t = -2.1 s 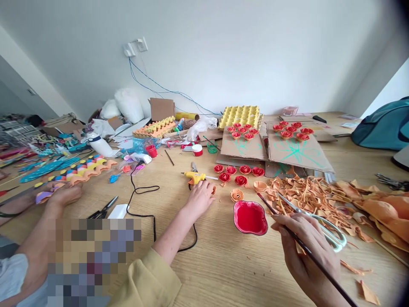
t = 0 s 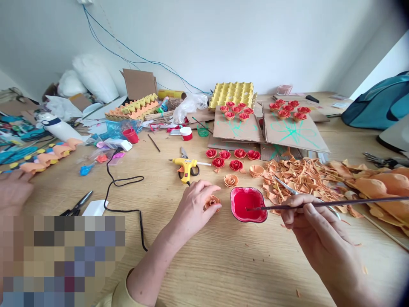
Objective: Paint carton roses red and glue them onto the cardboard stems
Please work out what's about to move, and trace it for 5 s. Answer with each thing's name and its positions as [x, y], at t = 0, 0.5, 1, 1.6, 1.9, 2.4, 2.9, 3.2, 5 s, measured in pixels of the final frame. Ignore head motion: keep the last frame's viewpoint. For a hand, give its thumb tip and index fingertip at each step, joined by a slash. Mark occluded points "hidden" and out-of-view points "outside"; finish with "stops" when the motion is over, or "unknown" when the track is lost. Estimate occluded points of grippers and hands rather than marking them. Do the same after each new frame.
long dark paintbrush: [326, 204] [311, 201] [314, 201] [351, 200] [307, 227] [303, 227] [305, 230] [309, 231] hidden
orange carton rose: [231, 180] [231, 180] [231, 180] [231, 180] [231, 180] [231, 180] [231, 180] [223, 183] hidden
left hand: [217, 204]/[221, 193] [239, 213]/[246, 212] [233, 210]/[238, 216] [266, 265]/[258, 270] [244, 226]/[246, 227] [225, 189]/[221, 189] [219, 181]/[219, 184] [225, 174]/[221, 179] [393, 294]/[351, 213]
right hand: [306, 205]/[291, 206] [295, 205]/[282, 207] [296, 203]/[285, 206] [328, 192]/[327, 191] [283, 200]/[277, 198] [280, 202]/[276, 199] [283, 204]/[278, 201] [282, 202]/[273, 199] unknown

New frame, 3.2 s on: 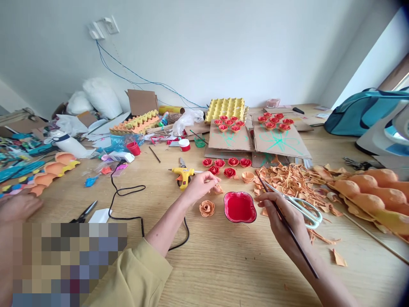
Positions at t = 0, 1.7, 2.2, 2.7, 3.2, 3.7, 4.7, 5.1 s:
long dark paintbrush: [287, 226] hidden [288, 235] [301, 218] [295, 219] [275, 227] [270, 227] [277, 220]
orange carton rose: [217, 188] hidden [256, 226] [202, 184] [209, 184] stops
left hand: [219, 181]/[215, 185] [343, 267]/[314, 206] [277, 246]/[261, 209] [206, 192]/[206, 181] [213, 192]/[209, 183] [220, 227]/[218, 202] [238, 217]/[224, 194] [222, 211]/[216, 191]

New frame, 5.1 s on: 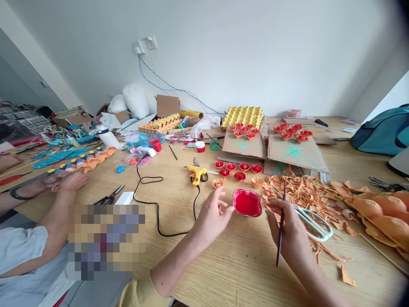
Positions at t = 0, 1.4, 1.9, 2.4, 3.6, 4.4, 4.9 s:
long dark paintbrush: [281, 223] [342, 227] [318, 196] [297, 202] [307, 200] [301, 212] [292, 228]
orange carton rose: hidden [218, 191] [219, 194] [221, 197] [224, 199] [223, 197] [229, 204]
left hand: [228, 207]/[225, 189] [222, 197]/[221, 185] [224, 201]/[221, 185] [225, 206]/[224, 189] [227, 209]/[227, 193] [226, 208]/[226, 191] [231, 212]/[234, 199]
right hand: [268, 211]/[271, 204] [324, 200]/[278, 209] [276, 202]/[271, 205] [266, 205]/[263, 213] [270, 201]/[266, 205] [275, 207]/[267, 205] [263, 221]/[254, 215]

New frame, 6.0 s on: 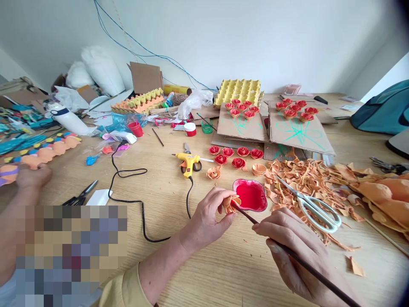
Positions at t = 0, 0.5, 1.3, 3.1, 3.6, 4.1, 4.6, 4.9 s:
long dark paintbrush: [295, 256] [322, 257] [326, 251] hidden hidden [366, 265] [334, 194] [320, 194]
orange carton rose: [231, 204] [233, 206] [232, 206] [212, 188] [212, 185] [213, 186] [217, 189] [218, 191]
left hand: [231, 212]/[238, 197] [234, 215]/[240, 199] [231, 215]/[237, 199] [219, 193]/[213, 181] [219, 191]/[211, 178] [221, 192]/[216, 175] [222, 194]/[220, 179] [223, 197]/[222, 182]
right hand: [270, 241]/[255, 237] [273, 228]/[260, 226] [277, 230]/[264, 225] unknown

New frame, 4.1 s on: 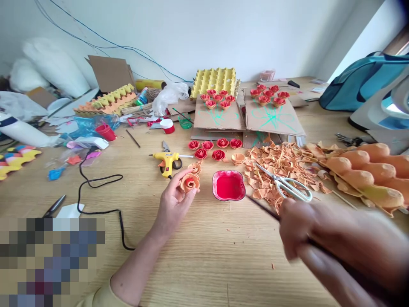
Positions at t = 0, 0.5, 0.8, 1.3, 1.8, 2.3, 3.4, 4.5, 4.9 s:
long dark paintbrush: [313, 241] [297, 174] [286, 176] [291, 183] [275, 220] [270, 229] [249, 239] [261, 237] [261, 239]
orange carton rose: [190, 183] [194, 186] [196, 187] [197, 189] [200, 192] [202, 194] stops
left hand: [197, 188]/[192, 172] [200, 190]/[197, 175] [201, 192]/[198, 178] [201, 193]/[199, 180] [207, 197]/[203, 184] [209, 200]/[204, 185] [209, 201]/[203, 187] stops
right hand: [290, 248]/[275, 241] [256, 185]/[246, 188] [250, 186]/[243, 190] [259, 189]/[246, 187] [251, 216]/[233, 210] [240, 217]/[225, 218] [237, 228]/[217, 227] [238, 224]/[224, 224] [237, 229]/[222, 230]

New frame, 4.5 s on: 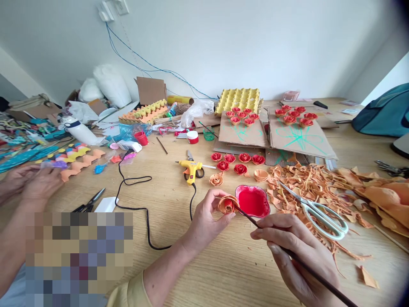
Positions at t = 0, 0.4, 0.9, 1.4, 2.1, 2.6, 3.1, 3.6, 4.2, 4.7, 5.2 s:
long dark paintbrush: [295, 258] [296, 260] [328, 246] [301, 217] [324, 228] [324, 226] [325, 224] [322, 236] [330, 269] [353, 287] [326, 275]
orange carton rose: [228, 206] [228, 206] [226, 204] [225, 202] [229, 204] [231, 206] [231, 206] [230, 206] [233, 210] [234, 212] [236, 214]
left hand: [234, 213]/[228, 199] [235, 213]/[228, 199] [233, 210]/[227, 197] [230, 207]/[226, 195] [234, 210]/[231, 196] [235, 211]/[236, 197] [236, 211]/[236, 198] [235, 214]/[234, 198] [235, 218]/[240, 203] [235, 218]/[241, 203] [237, 221]/[244, 205]
right hand: [269, 241]/[254, 237] [268, 245]/[253, 243] [281, 222]/[269, 217] [273, 217]/[263, 215] [289, 220]/[279, 216] [287, 219]/[278, 217] [288, 218]/[280, 217] [284, 227]/[276, 224] [266, 236]/[257, 231] [271, 241]/[260, 237] [266, 238]/[253, 235]

